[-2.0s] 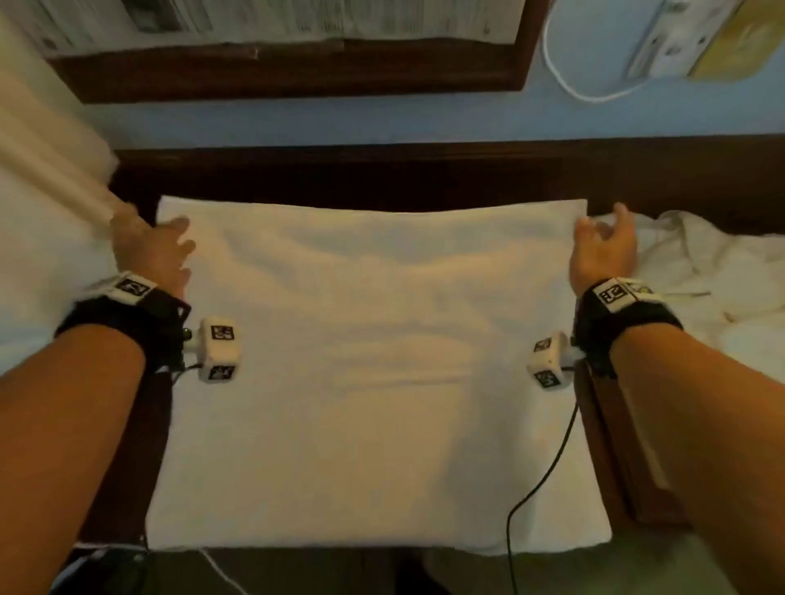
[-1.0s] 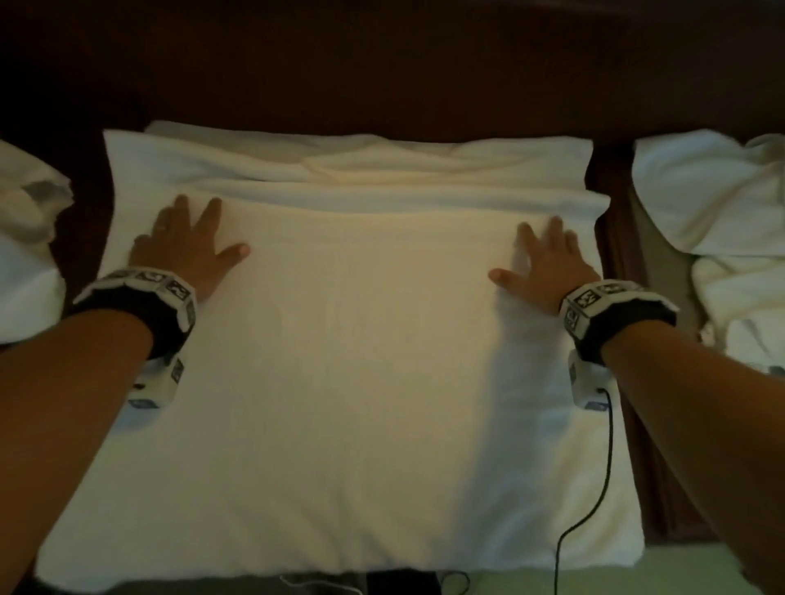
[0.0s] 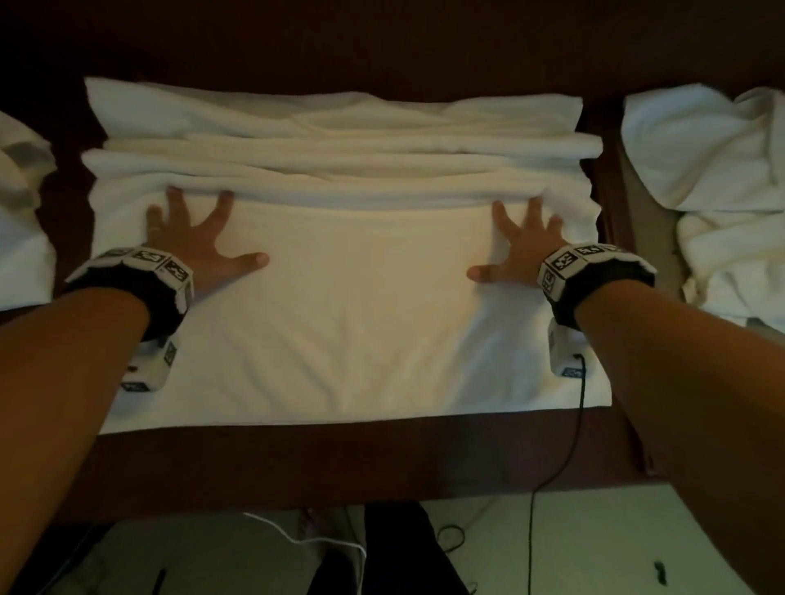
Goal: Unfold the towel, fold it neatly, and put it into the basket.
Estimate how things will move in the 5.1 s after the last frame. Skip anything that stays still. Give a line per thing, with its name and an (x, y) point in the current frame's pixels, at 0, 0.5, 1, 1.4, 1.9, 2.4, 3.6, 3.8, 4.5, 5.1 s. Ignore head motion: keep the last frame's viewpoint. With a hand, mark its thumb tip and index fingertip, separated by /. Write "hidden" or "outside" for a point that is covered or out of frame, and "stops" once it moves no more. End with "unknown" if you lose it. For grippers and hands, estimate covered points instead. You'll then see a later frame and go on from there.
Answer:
white hotel towel with gold lettering: (350, 252) (340, 259) (344, 303) (344, 309) (346, 348) (355, 293) (336, 313) (340, 317) (322, 308) (329, 333)
left hand: (272, 257)/(230, 192) (256, 480)/(229, 377) (163, 555)/(210, 475) (145, 521)/(181, 453) (105, 542)/(130, 540) (109, 341)/(129, 325) (224, 451)/(181, 393) (275, 438)/(251, 367) (239, 418)/(209, 361) (241, 447)/(215, 373)
right hand: (469, 275)/(498, 205) (461, 447)/(489, 358) (554, 518)/(513, 447) (544, 485)/(533, 459) (570, 520)/(566, 535) (584, 351)/(561, 341) (487, 415)/(520, 360) (382, 423)/(396, 359) (498, 359)/(520, 310) (440, 421)/(454, 356)

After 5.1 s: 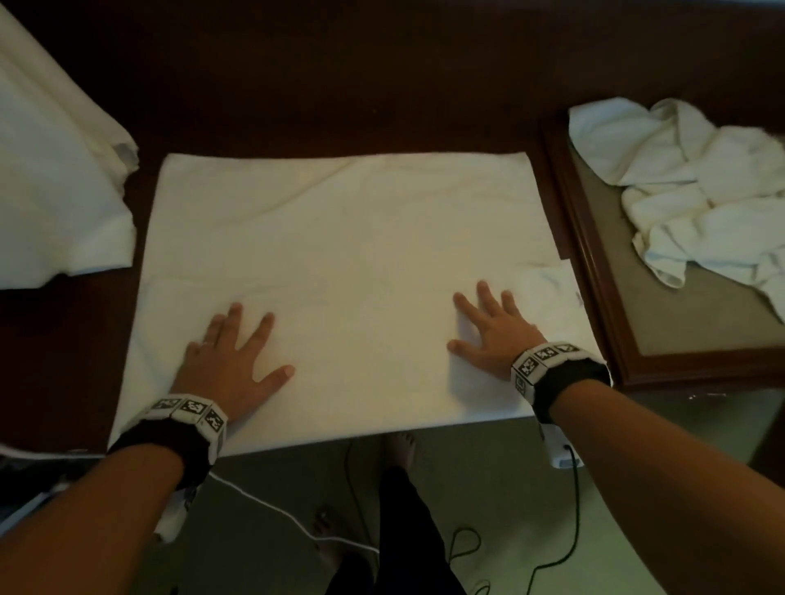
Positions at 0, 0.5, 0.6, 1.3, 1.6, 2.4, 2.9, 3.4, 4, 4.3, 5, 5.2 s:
white hotel towel with gold lettering: (353, 288) (368, 300) (368, 300) (361, 295) (370, 287) (362, 336) (364, 305) (359, 267) (351, 274) (367, 272) (362, 282) (337, 313)
left hand: (290, 366)/(267, 309) (279, 281)/(263, 251) (285, 243)/(270, 216) (257, 192)/(251, 160) (248, 180)/(253, 173) (228, 412)/(230, 397) (295, 359)/(298, 310) (292, 340)/(305, 304) (299, 353)/(309, 319) (229, 359)/(247, 308) (250, 352)/(234, 308) (215, 370)/(197, 350)
right hand: (451, 343)/(458, 294) (462, 250)/(464, 238) (450, 227)/(450, 206) (471, 180)/(468, 149) (480, 167)/(479, 157) (562, 370)/(558, 356) (510, 338)/(487, 292) (531, 317)/(485, 279) (578, 331)/(545, 291) (478, 337)/(448, 299) (400, 359)/(404, 310) (384, 400)/(384, 352)

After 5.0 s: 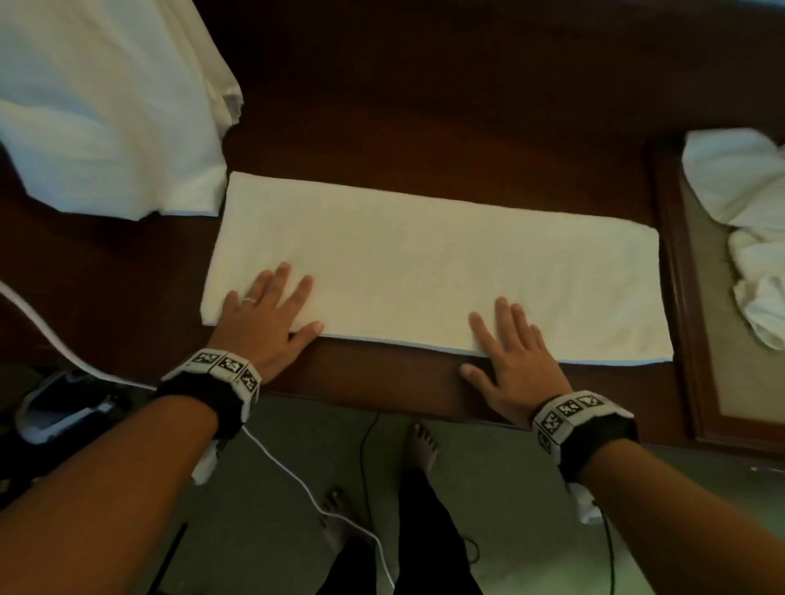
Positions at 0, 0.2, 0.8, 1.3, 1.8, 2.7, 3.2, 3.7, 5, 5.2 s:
white hotel towel with gold lettering: (435, 275) (405, 302) (391, 308) (416, 309) (418, 307) (430, 301) (568, 256) (509, 288) (556, 273) (558, 274)
left hand: (318, 323)/(309, 276) (284, 333)/(266, 309) (404, 352)/(376, 304) (477, 361)/(453, 300) (474, 359)/(452, 299) (504, 347)/(459, 302) (502, 314)/(482, 285) (384, 312)/(378, 308) (465, 338)/(474, 312) (459, 336)/(471, 328)
right hand: (465, 362)/(475, 312) (445, 400)/(447, 350) (597, 370)/(619, 342) (605, 351)/(615, 338) (608, 341)/(605, 324) (623, 319)/(618, 313) (769, 129)/outside (465, 372)/(461, 341) (562, 398)/(575, 369) (581, 398)/(582, 376)

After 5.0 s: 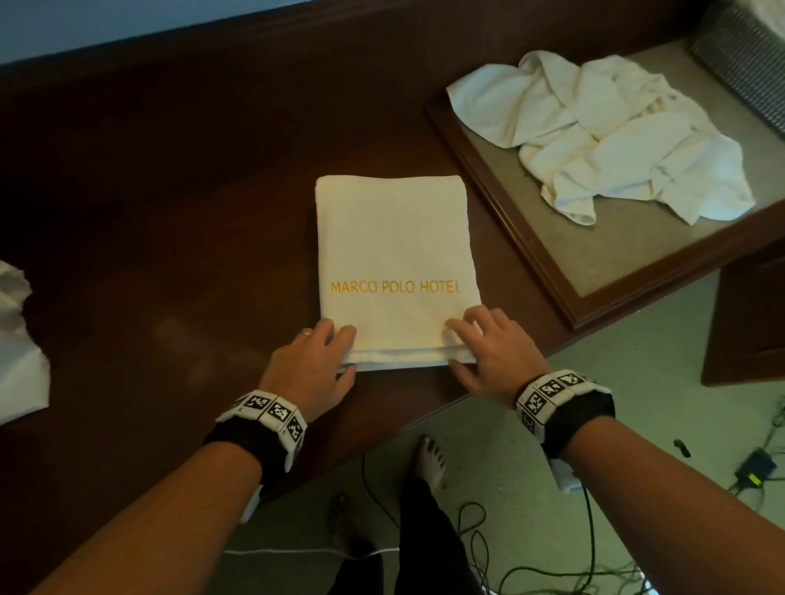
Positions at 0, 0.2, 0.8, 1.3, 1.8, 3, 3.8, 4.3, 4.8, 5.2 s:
white hotel towel with gold lettering: (395, 270) (397, 270) (395, 276) (399, 278) (475, 270) outside outside outside outside outside
left hand: (355, 367)/(350, 341) (349, 369)/(355, 356) (369, 317)/(332, 320) (389, 318)/(366, 305) (479, 301)/(434, 270) outside outside outside outside outside
right hand: (458, 366)/(456, 335) (473, 356)/(462, 339) (458, 308)/(483, 294) (450, 303)/(466, 285) (569, 299)/(588, 258) outside outside outside outside outside

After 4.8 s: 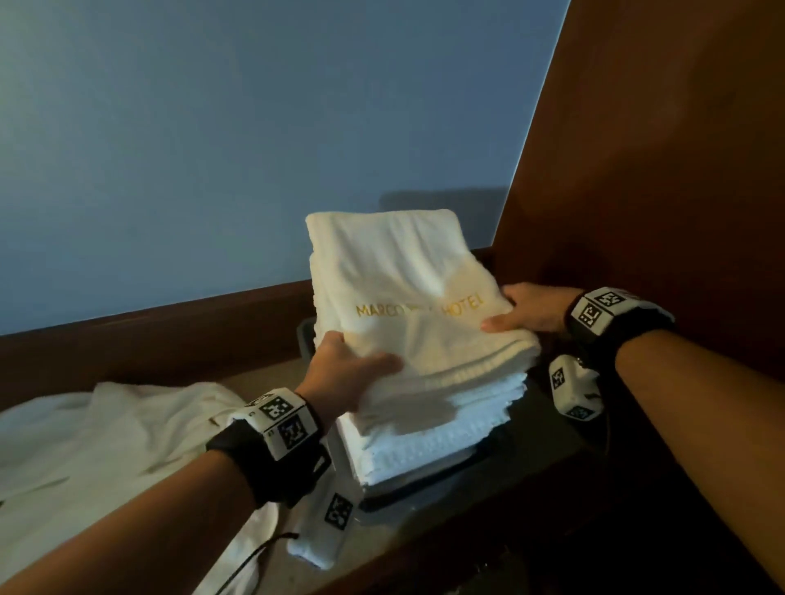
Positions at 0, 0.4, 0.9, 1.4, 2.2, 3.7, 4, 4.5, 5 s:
white hotel towel with gold lettering: (411, 301) (417, 311) (397, 315) (407, 323) (392, 311) (367, 298) stops
white hotel towel with gold lettering: (110, 448) (110, 448) (110, 448) (110, 448) (110, 448) (110, 448) (108, 470) outside outside
left hand: (405, 362)/(372, 347) (372, 252)/(347, 236) (368, 295)/(335, 251) (381, 312)/(360, 261) (402, 360)/(382, 309) (62, 500)/(73, 467) (90, 489)/(97, 462) outside unknown
right hand: (475, 333)/(484, 318) (453, 270)/(454, 233) (411, 290)/(402, 250) (450, 309)/(438, 290) (427, 344)/(432, 301) (166, 459)/(154, 443) (154, 445)/(155, 443) outside outside

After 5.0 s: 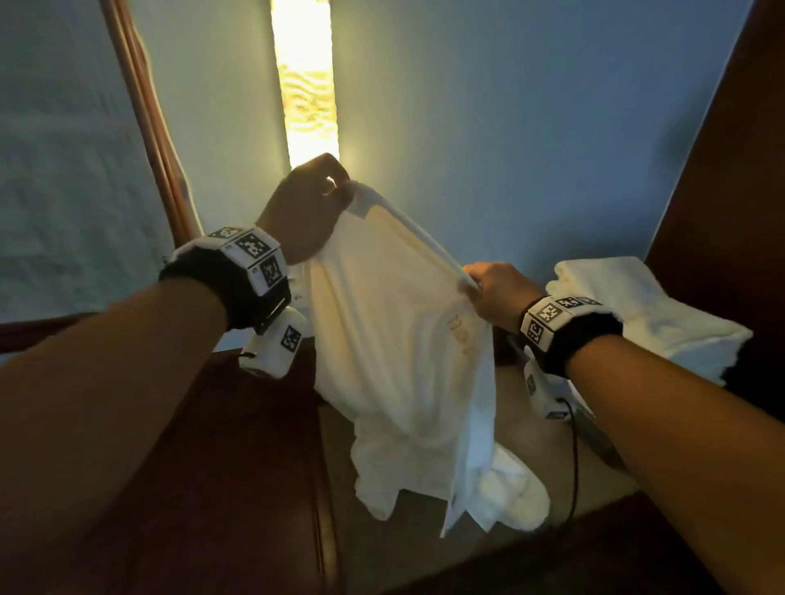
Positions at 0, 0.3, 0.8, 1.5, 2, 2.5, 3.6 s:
white hotel towel with gold lettering: (405, 350) (391, 333) (409, 399) (141, 418) outside outside (125, 525)
left hand: (349, 183)/(347, 191) (282, 121)/(278, 134) (386, 255)/(371, 229) outside outside outside (114, 224)/(122, 228)
right hand: (467, 287)/(466, 295) (522, 304)/(524, 317) (427, 207)/(401, 216) (354, 295)/(363, 314) (178, 228)/(162, 245) (207, 161)/(219, 174) (222, 284)/(233, 294)

